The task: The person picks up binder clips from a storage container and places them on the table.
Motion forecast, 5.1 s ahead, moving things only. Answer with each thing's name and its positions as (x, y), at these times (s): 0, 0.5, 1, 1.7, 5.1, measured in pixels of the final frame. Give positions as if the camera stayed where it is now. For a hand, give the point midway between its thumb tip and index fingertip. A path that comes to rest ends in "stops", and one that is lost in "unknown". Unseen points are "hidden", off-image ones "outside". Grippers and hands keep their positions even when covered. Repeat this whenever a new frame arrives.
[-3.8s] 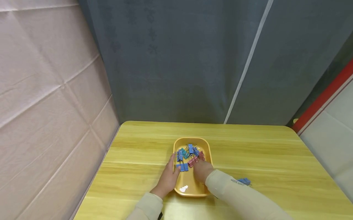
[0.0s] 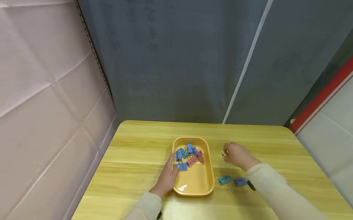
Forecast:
yellow binder clip: (223, 154) (233, 155) (241, 160) (249, 166) (252, 179)
right hand: (225, 157) (235, 159) (245, 163) (254, 171) (257, 182)

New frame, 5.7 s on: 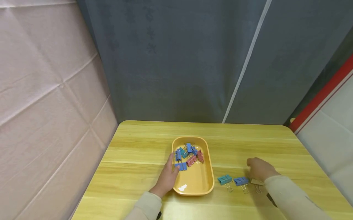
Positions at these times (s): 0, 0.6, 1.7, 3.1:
right hand: (250, 172) (238, 165) (207, 160) unknown

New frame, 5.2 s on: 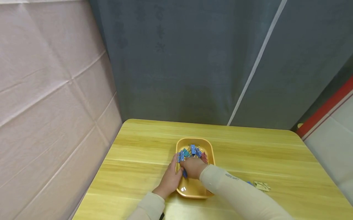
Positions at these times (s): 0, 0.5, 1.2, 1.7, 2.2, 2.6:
large blue binder clip: (185, 173) (185, 174) (188, 172) (190, 169) (192, 167) hidden
right hand: (185, 172) (186, 173) (188, 172) (191, 172) (193, 169) unknown

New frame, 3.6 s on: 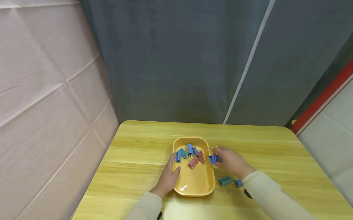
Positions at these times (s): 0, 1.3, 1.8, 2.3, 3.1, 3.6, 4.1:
large blue binder clip: (215, 159) (247, 163) (258, 167) (267, 171) (272, 179) (273, 181) (273, 182)
right hand: (215, 162) (246, 166) (257, 170) (266, 174) (273, 181) (274, 184) (273, 186)

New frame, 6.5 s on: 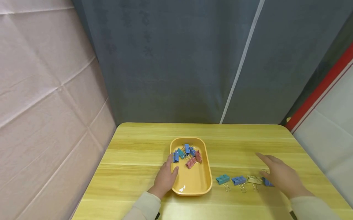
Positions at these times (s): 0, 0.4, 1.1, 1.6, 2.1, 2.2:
right hand: (259, 165) (240, 158) (200, 154) (185, 158) (180, 159) unknown

